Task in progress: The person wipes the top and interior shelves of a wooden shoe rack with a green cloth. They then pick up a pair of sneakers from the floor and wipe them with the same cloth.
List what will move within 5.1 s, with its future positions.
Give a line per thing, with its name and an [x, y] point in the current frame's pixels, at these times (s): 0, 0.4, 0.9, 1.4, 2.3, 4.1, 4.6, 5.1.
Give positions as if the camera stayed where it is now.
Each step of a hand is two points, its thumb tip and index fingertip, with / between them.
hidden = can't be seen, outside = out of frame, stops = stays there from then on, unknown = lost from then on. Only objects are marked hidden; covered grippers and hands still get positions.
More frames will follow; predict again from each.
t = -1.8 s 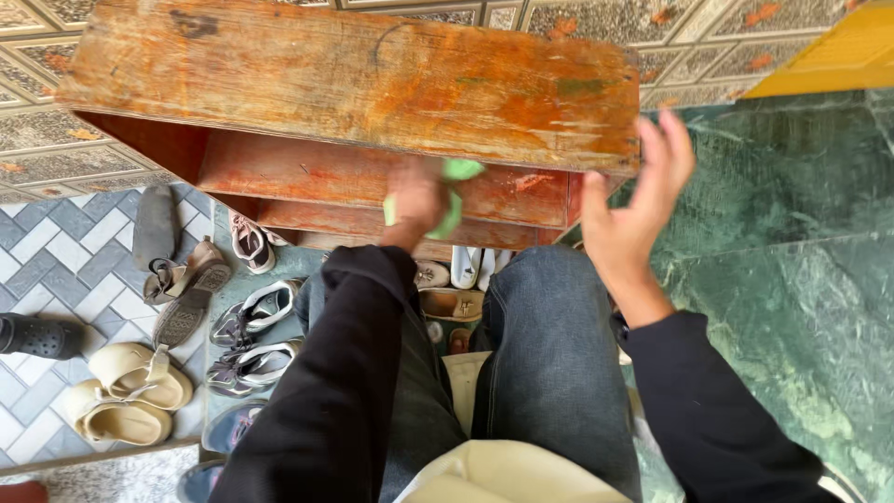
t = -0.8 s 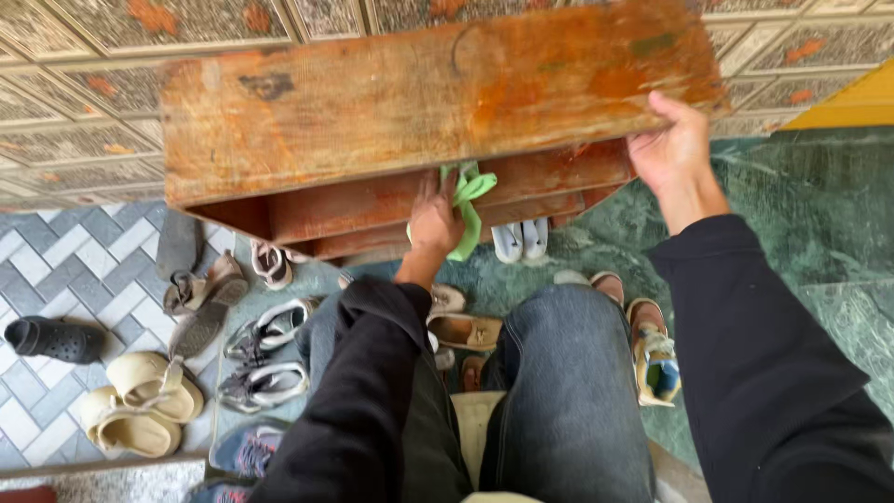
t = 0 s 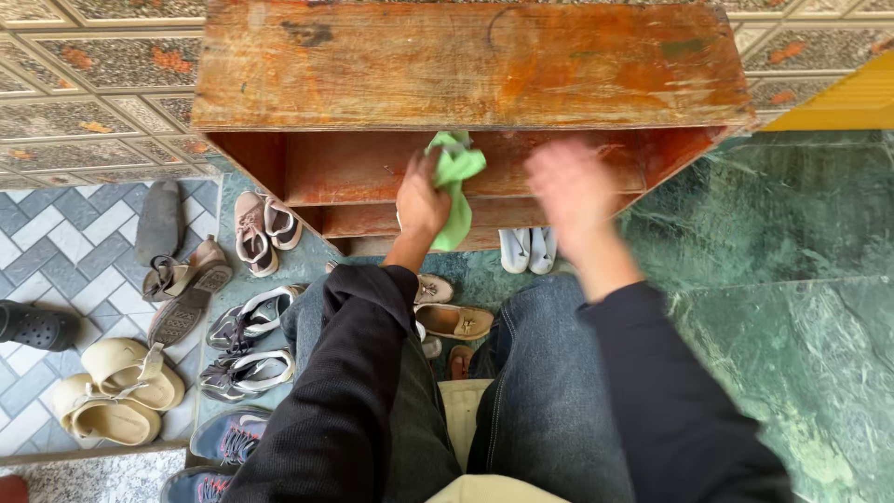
green cloth: [451, 189] [471, 201] [462, 140] [456, 170] [478, 43] [624, 79] [495, 92] [563, 72]
left hand: [438, 185]/[438, 144] [441, 160]/[452, 152] [430, 158]/[422, 120] [445, 162]/[443, 139] [411, 45]/[399, 0] [402, 45]/[401, 43] unknown
right hand: [590, 159]/[567, 142] [475, 192]/[485, 152] [470, 165]/[465, 131] [462, 201]/[454, 179] [453, 50]/[460, 32] [583, 35]/[599, 10] [457, 82]/[462, 30] [517, 36]/[535, 15]

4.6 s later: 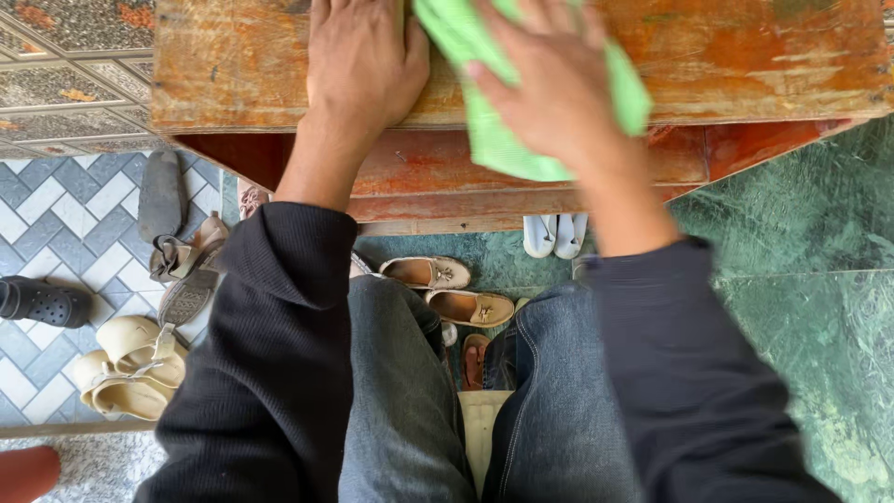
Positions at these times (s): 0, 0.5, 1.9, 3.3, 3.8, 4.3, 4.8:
green cloth: [528, 87] [617, 56] [689, 45] [394, 69] [431, 74] [309, 27] [285, 82]
right hand: [478, 72]/[487, 1] [560, 7]/outside [638, 9]/outside [524, 36]/[527, 2] [514, 51]/outside stops

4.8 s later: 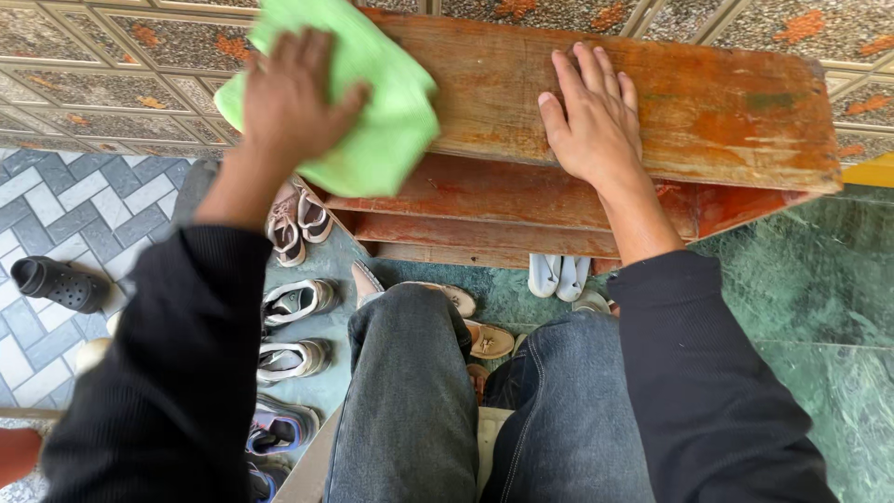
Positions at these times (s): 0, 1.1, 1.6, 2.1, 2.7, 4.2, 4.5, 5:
green cloth: [342, 101] hidden [373, 99] [407, 211] [479, 219] [520, 205] [620, 209] [495, 196]
right hand: [547, 99]/[562, 55] [547, 94]/[558, 48] [546, 96]/[560, 50] [545, 98]/[562, 52] [545, 101]/[562, 54] [502, 190]/[518, 171] [598, 182]/[619, 165] [452, 187]/[458, 162]

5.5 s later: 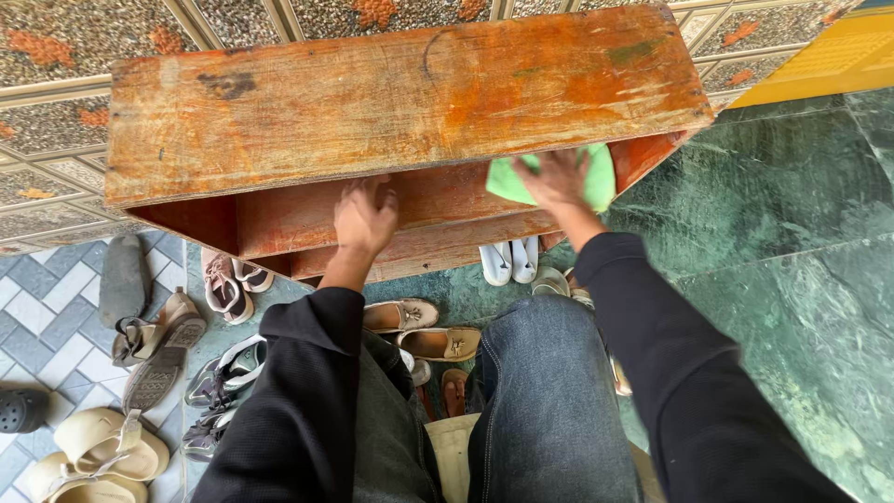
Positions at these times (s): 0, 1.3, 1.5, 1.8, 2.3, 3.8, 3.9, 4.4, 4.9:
green cloth: [552, 177] [317, 215] [366, 210] [500, 182] [474, 194] [531, 73] [560, 69] [623, 68] [328, 79]
left hand: [389, 194]/[381, 179] [266, 258]/[257, 229] [296, 239]/[291, 215] [358, 208]/[357, 184] [347, 217]/[343, 194] [335, 94]/[303, 55] [336, 97]/[306, 57] [328, 104]/[305, 72] [213, 149]/[148, 111]
right hand: [511, 159]/[538, 144] [266, 236]/[267, 187] [325, 206]/[342, 179] [458, 171]/[480, 153] [430, 184]/[452, 162] [452, 82]/[463, 30] [481, 69]/[495, 25] [547, 52]/[549, 21] [239, 94]/[236, 62]

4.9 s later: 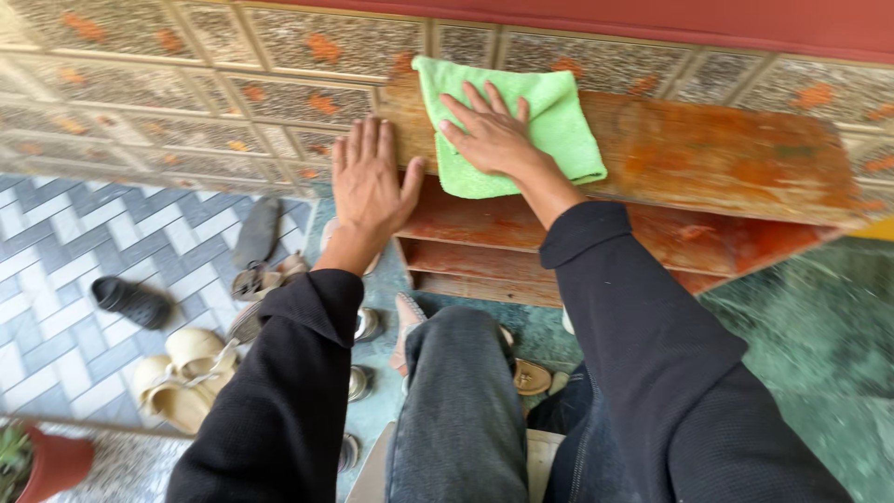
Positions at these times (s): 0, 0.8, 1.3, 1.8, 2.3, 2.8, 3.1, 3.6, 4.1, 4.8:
green cloth: [510, 129] [764, 188] [503, 136] [565, 151] [818, 183] [748, 229] [627, 288] [620, 266] [630, 266] [630, 277]
left hand: [418, 159]/[383, 119] [432, 140]/[407, 100] [426, 130]/[406, 91] [438, 123]/[429, 94] [535, 140]/[507, 101] [536, 143]/[512, 101] [543, 206]/[560, 179] [530, 287]/[536, 251] stops
right hand: [444, 123]/[445, 97] [688, 172]/[694, 142] [421, 127]/[421, 100] [519, 191]/[514, 156] [762, 141]/[777, 118] [701, 272]/[705, 253] [669, 281]/[659, 275] [587, 262]/[610, 242] [590, 251]/[608, 238] [596, 257]/[614, 233]

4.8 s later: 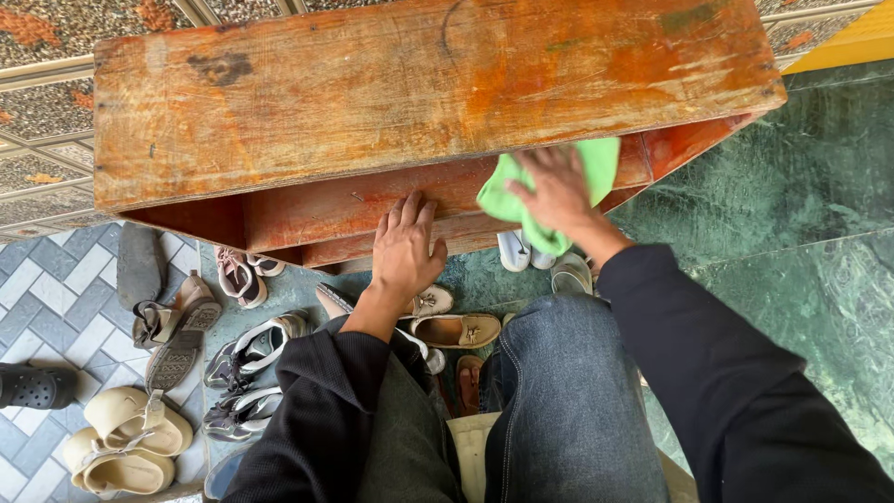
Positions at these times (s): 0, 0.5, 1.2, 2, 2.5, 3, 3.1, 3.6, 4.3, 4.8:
green cloth: [550, 189] [474, 198] [528, 193] [545, 222] [409, 242] [463, 312] [483, 313] [497, 285] [330, 317] [362, 301]
gray and black sneaker: [244, 415] [244, 415] [244, 415] [244, 415] [244, 415] [244, 415] [244, 415] [244, 415] [273, 398] [288, 391]
left hand: [440, 241]/[428, 198] [411, 224]/[398, 188] [401, 229]/[387, 194] [411, 223]/[414, 164] [414, 212]/[415, 164] [423, 227]/[424, 168] [427, 230]/[420, 173] [261, 318]/[262, 291] [330, 382]/[307, 380] [281, 383]/[286, 396]
right hand: [508, 179]/[521, 144] [432, 175]/[442, 152] [533, 215]/[481, 193] [545, 184]/[566, 173] [394, 250]/[385, 239] [442, 286]/[431, 284] [460, 291]/[426, 274] [487, 230]/[433, 237] [342, 284]/[324, 291] [365, 267]/[341, 270]

